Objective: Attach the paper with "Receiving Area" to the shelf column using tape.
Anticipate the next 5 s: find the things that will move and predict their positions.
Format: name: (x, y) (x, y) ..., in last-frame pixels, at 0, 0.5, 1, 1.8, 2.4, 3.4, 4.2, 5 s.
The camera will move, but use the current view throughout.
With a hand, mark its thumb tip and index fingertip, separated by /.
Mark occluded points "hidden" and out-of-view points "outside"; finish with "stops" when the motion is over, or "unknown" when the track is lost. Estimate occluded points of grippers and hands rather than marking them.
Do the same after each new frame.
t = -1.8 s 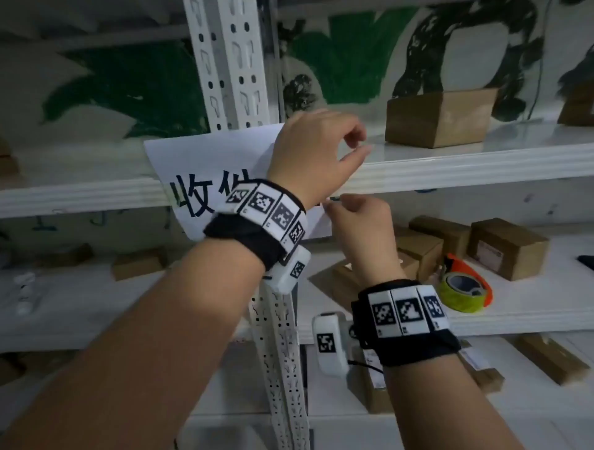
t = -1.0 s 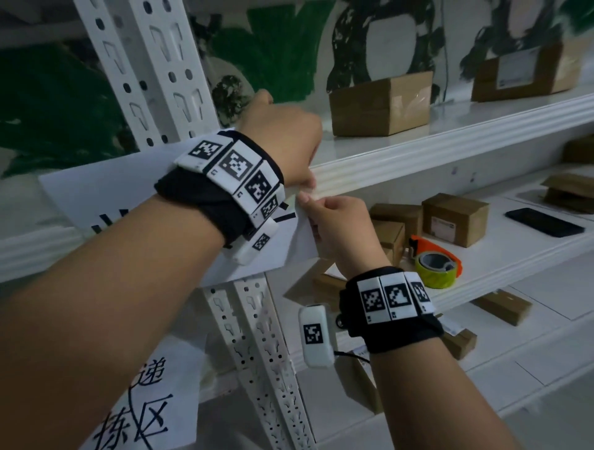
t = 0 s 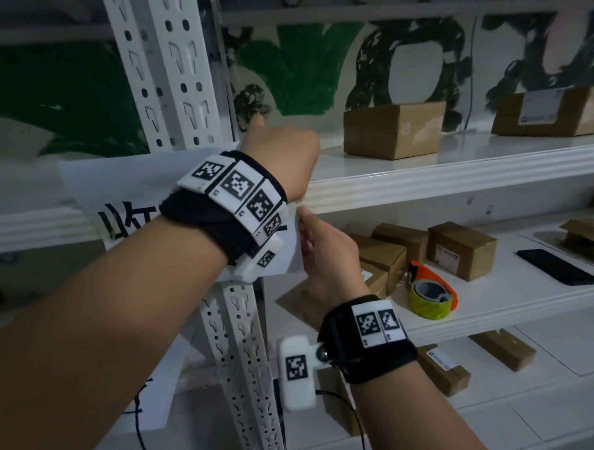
white paper sign reading 收件区 (Receiving Area): (188, 215) (188, 215) (188, 215) (188, 215) (216, 216) (154, 225) (133, 222) (156, 217)
left hand: (295, 178)/(298, 177) (294, 176)/(298, 181) (302, 185)/(300, 180) (294, 179)/(297, 187) (277, 161)/(258, 114) (141, 236)/(133, 235) (81, 229)/(103, 231) (107, 243)/(132, 246)
right hand: (301, 212)/(292, 222) (304, 213)/(294, 220) (311, 204)/(304, 219) (314, 203)/(313, 222) (264, 242)/(309, 240) (134, 250)/(154, 210) (99, 246)/(127, 200) (114, 249)/(111, 235)

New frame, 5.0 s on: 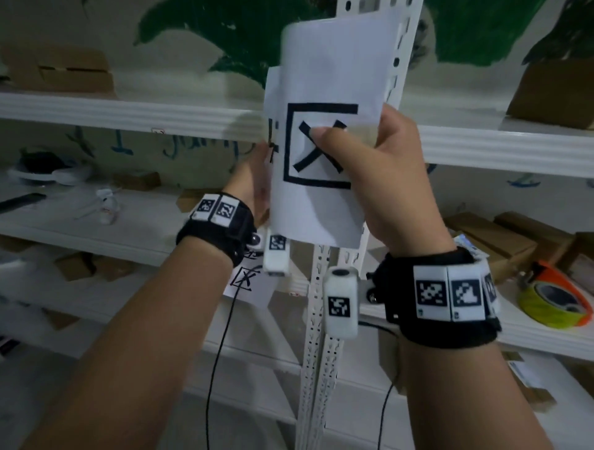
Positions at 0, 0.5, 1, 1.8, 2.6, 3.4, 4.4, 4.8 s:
white paper sign reading 收件区 (Receiving Area): (311, 135) (302, 139) (296, 153) (292, 172) (300, 207) (283, 232) (457, 234) (475, 235)
right hand: (322, 135)/(321, 123) (317, 132)/(317, 122) (316, 143)/(325, 132) (336, 160)/(337, 126) (390, 171)/(360, 174) (359, 222)/(357, 220) outside outside/(588, 234)

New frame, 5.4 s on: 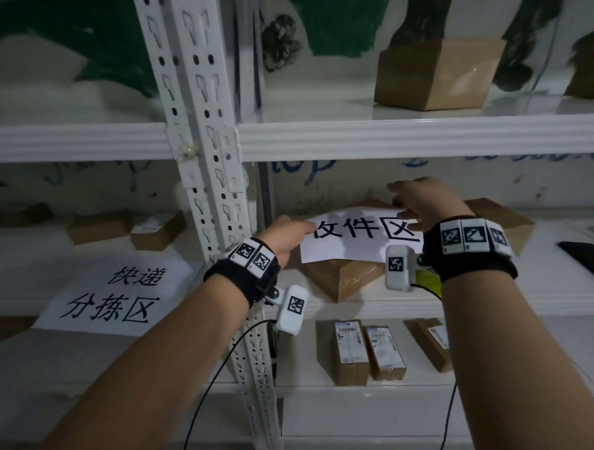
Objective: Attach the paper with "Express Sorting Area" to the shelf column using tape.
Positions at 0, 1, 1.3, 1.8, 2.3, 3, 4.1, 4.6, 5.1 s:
white paper sign reading 收件区 (Receiving Area): (360, 234) (375, 234) stops
small crumpled piece of clear tape: (188, 150) (184, 149) (193, 151) (196, 146) (201, 160) (224, 169) (218, 165) (217, 166) (217, 187)
left hand: (316, 226)/(298, 224) (180, 156)/(176, 143) (188, 154)/(178, 139) (182, 145)/(189, 152) (185, 164)/(194, 158) (183, 167)/(176, 159) (180, 144)/(167, 113) (192, 156)/(183, 122) (190, 183)/(192, 163)
right hand: (386, 184)/(396, 191) (201, 139)/(197, 146) (207, 139)/(198, 146) (192, 155)/(190, 143) (190, 164)/(193, 147) (213, 170)/(219, 178) (200, 164)/(214, 163) (205, 166)/(235, 139) (206, 180)/(216, 184)

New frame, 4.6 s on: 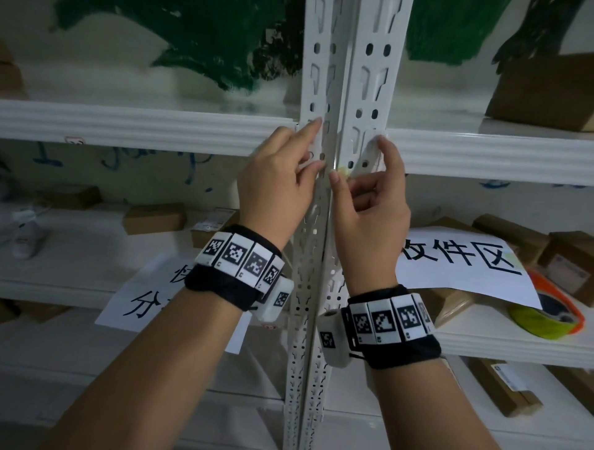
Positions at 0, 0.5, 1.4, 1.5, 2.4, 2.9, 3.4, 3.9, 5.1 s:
white paper sign reading 快递分拣区 (Express Sorting Area): (169, 297) (169, 297) (169, 297) (169, 297) (169, 297) (172, 307) (154, 302) (189, 290) (422, 190)
small crumpled piece of clear tape: (342, 173) (337, 196) (329, 235) (317, 232) hidden hidden hidden hidden hidden
left hand: (315, 159)/(314, 120) (310, 189)/(313, 167) (319, 235)/(331, 238) (305, 227)/(314, 227) (245, 211)/(252, 215) (223, 229)/(231, 233) (203, 253)/(210, 258) (186, 263)/(177, 258) (263, 206)/(253, 203)
right hand: (341, 173)/(379, 144) (334, 188)/(341, 194) (335, 244)/(342, 248) (339, 248)/(338, 246) (246, 319)/(261, 322) (243, 312)/(246, 318) (216, 294)/(230, 291) (253, 270)/(259, 264) (541, 187)/(529, 194)

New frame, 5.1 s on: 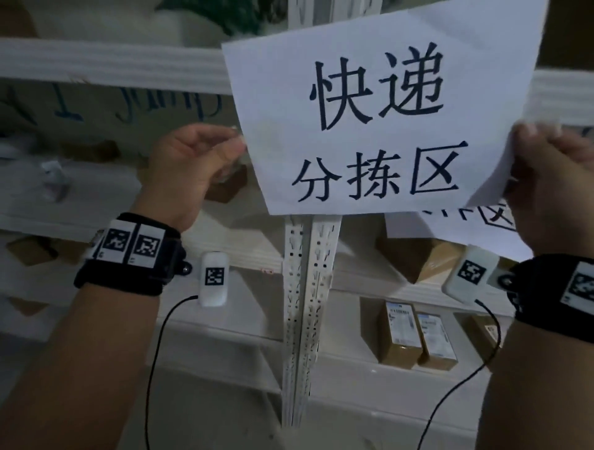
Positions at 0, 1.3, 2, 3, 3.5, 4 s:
white paper sign reading 快递分拣区 (Express Sorting Area): (381, 111) (375, 72) (368, 78) hidden hidden (356, 81)
left hand: (243, 140)/(237, 138) (241, 81)/(225, 83) (231, 77)/(196, 78) unknown
right hand: (526, 124)/(512, 132) (543, 84)/(532, 92) (533, 87)/(561, 116) unknown

